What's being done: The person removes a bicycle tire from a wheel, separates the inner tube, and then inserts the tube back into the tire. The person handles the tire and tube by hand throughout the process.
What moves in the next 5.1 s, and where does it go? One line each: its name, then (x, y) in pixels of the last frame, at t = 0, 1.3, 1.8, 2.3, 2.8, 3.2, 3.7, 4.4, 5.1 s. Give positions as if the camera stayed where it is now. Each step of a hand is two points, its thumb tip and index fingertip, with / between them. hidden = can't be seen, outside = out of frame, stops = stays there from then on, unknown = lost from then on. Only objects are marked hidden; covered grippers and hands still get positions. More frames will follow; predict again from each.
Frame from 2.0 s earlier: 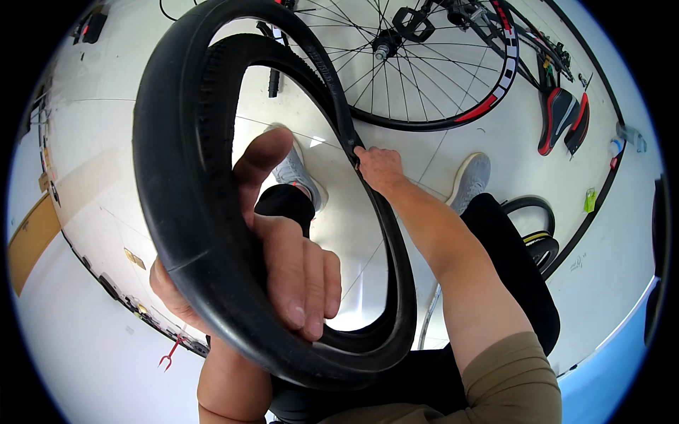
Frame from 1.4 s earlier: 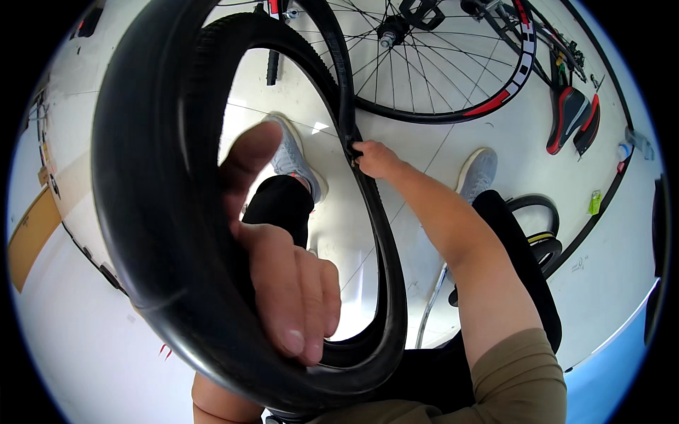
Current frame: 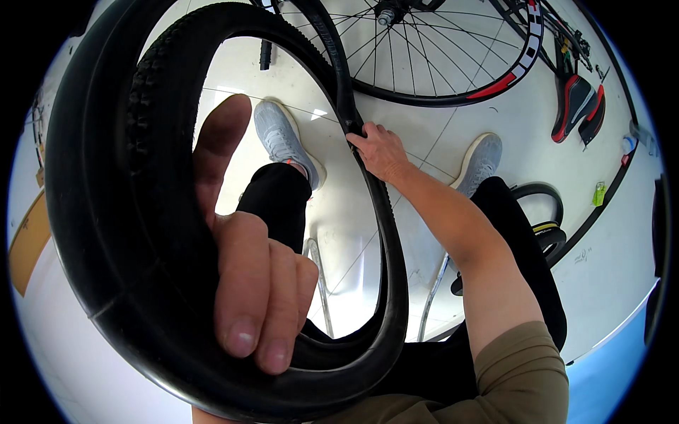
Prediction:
black knobby bicycle tire: (164, 148) (179, 124) (245, 77) (234, 60) (162, 140) (244, 127) (260, 258) (175, 262) hidden
smooth black inner tube: (90, 212) (128, 183) (190, 171) (178, 164) (214, 150) (358, 135) (381, 317) (230, 234) hidden
left hand: (104, 246)/(233, 100) (118, 241)/(239, 98) (164, 340)/(289, 151) (146, 310)/(249, 165) (129, 239)/(204, 186) (165, 200)/(252, 147) (185, 196)/(271, 126) (214, 362)/(257, 178) unknown
right hand: (362, 147)/(357, 139) (355, 135)/(341, 117) (340, 100)/(347, 93) (339, 98)/(341, 90) (337, 105)/(338, 87) (369, 122)/(368, 112) (359, 372)/(337, 305) (279, 399)/(268, 339) (400, 92)/(440, 37)

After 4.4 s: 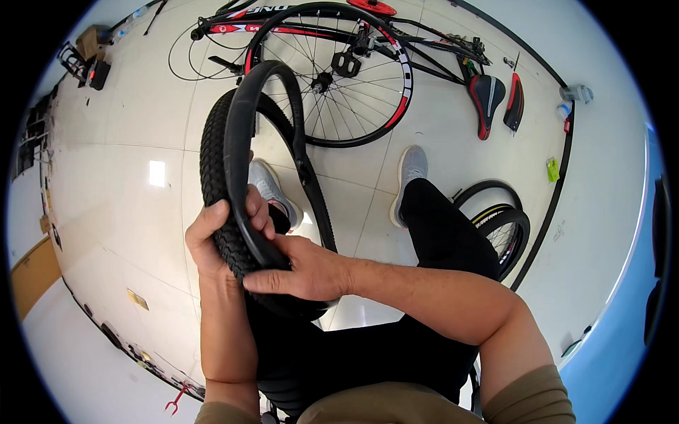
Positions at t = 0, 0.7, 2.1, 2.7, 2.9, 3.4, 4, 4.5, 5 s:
black knobby bicycle tire: (215, 170) hidden hidden hidden outside hidden hidden hidden hidden
right hand: (249, 281)/(249, 267) (299, 116)/(333, 91) (372, 79)/(378, 55) (398, 79)/(405, 57) (397, 77)/(400, 51) (390, 77)/(385, 59) (369, 62)/(374, 48) (396, 74)/(391, 49) (373, 81)/(361, 64)

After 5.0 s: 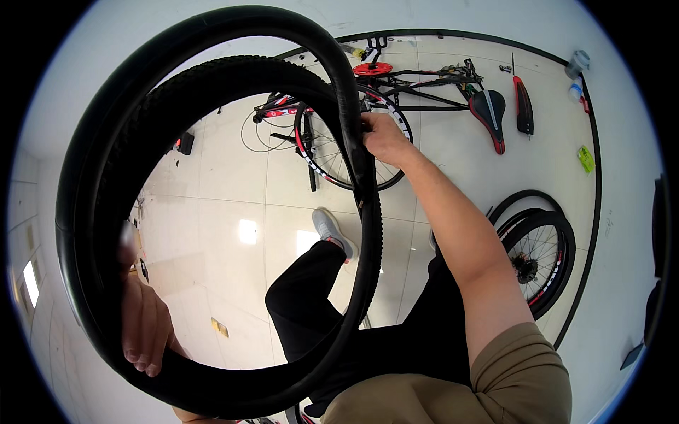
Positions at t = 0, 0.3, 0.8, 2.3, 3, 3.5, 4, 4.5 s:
black knobby bicycle tire: (119, 185) (118, 180) (104, 184) (73, 164) (112, 143) (98, 145) (317, 16) (132, 127)
smooth black inner tube: (80, 185) (81, 179) (64, 184) (365, 45) (409, 42) (392, 36) (116, 140) (213, 148)
left hand: (89, 294)/(133, 248) (95, 294)/(130, 219) (73, 279)/(121, 228) (29, 279)/(102, 233) (52, 297)/(121, 218) (77, 228)/(167, 368) (118, 249)/(192, 376) (125, 268)/(216, 347)
right hand: (354, 135)/(347, 126) (353, 133)/(346, 120) (356, 133)/(349, 127) (356, 129)/(360, 104) (368, 126)/(370, 107) (360, 117)/(370, 100) (375, 109)/(378, 99) (368, 114)/(367, 105)

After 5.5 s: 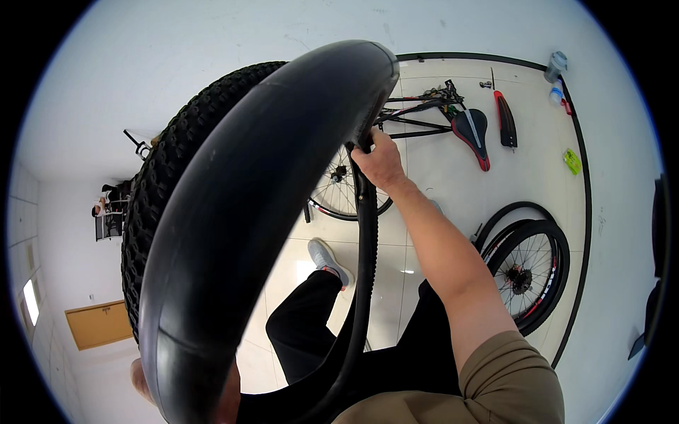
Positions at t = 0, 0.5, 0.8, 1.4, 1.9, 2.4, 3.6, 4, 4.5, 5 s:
black knobby bicycle tire: (159, 180) (173, 182) (173, 177) (142, 166) (277, 124) (99, 201) (236, 422) (93, 205) (88, 226) (77, 209)
smooth black inner tube: (239, 201) (269, 216) (306, 234) (201, 187) (133, 198) (65, 206) (121, 182) (60, 196) (251, 112) (257, 104)
left hand: (141, 310)/(215, 332) (141, 315)/(212, 312) (139, 326)/(206, 310) (137, 324)/(196, 276) (108, 322)/(155, 243) (82, 306)/(99, 298) (89, 296)/(100, 346) (99, 306)/(98, 340) (94, 312)/(94, 345) (87, 318)/(94, 332)
right hand: (356, 147)/(358, 131) (357, 143)/(363, 136) (364, 146)/(366, 136) (349, 155)/(354, 146) (342, 172)/(358, 151) (330, 214)/(337, 208) (331, 188)/(341, 191) (327, 215)/(329, 219) (332, 234)/(335, 229) (334, 221)/(338, 215)

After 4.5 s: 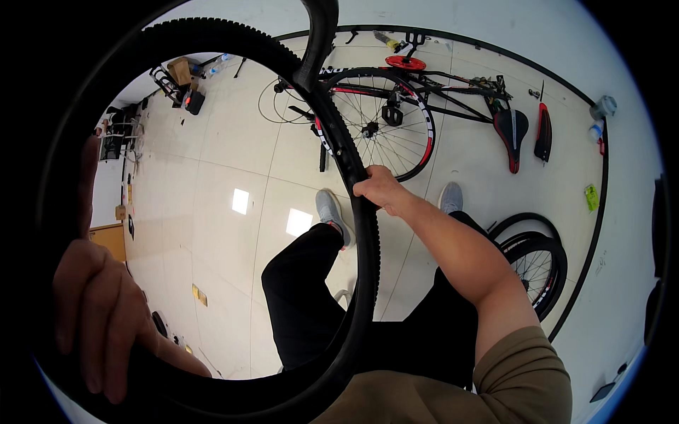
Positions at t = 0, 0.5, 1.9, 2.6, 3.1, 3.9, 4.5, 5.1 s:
black knobby bicycle tire: (76, 138) (67, 115) (63, 125) (70, 151) (68, 145) (187, 165) (290, 203) (339, 210)
smooth black inner tube: (320, 32) (330, 25) (301, 26) (269, 49) (287, 42) (209, 151) (293, 177) (333, 137)
left hand: (64, 259)/(62, 312) (54, 270)/(60, 293) (55, 236)/(70, 193) (72, 269)/(85, 269) (47, 268)/(85, 175) (183, 202)/(217, 158) (253, 143)/(273, 135) (357, 285)/(363, 268)
right hand: (356, 190)/(359, 185) (360, 177)/(364, 171) (361, 179)/(364, 185) (347, 202)/(351, 205) (361, 201)/(363, 203) (352, 187)/(350, 188) (316, 239)/(319, 220) (318, 171)/(325, 176)

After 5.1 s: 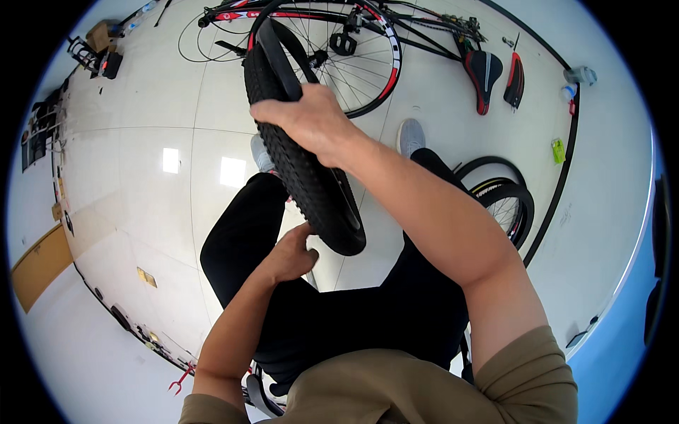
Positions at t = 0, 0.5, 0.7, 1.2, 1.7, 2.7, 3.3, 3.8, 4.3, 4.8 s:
black knobby bicycle tire: (292, 164) (256, 161) (225, 158) (213, 162) (204, 164) (210, 161) (211, 166) (209, 156) (214, 159) (223, 161)
smooth black inner tube: (279, 64) (280, 148) (242, 129) (239, 130) (230, 137) (224, 133) (220, 128) (215, 117) (217, 119) (226, 118)
left hand: (319, 251)/(322, 228) (333, 256)/(325, 229) (296, 239)/(297, 206) (271, 219)/(277, 179) (231, 186)/(240, 185) (239, 184)/(232, 173) (251, 194)/(244, 178) (263, 201)/(258, 181) (213, 180)/(236, 168) (239, 186)/(250, 172)
right hand: (258, 114)/(267, 120) (254, 84)/(251, 106) (288, 123)/(286, 138) (298, 206)/(293, 204) (287, 210)/(286, 206) (291, 209)/(284, 205) (294, 212)/(283, 209) (283, 203)/(270, 196) (287, 204)/(276, 204) (285, 205)/(269, 198)

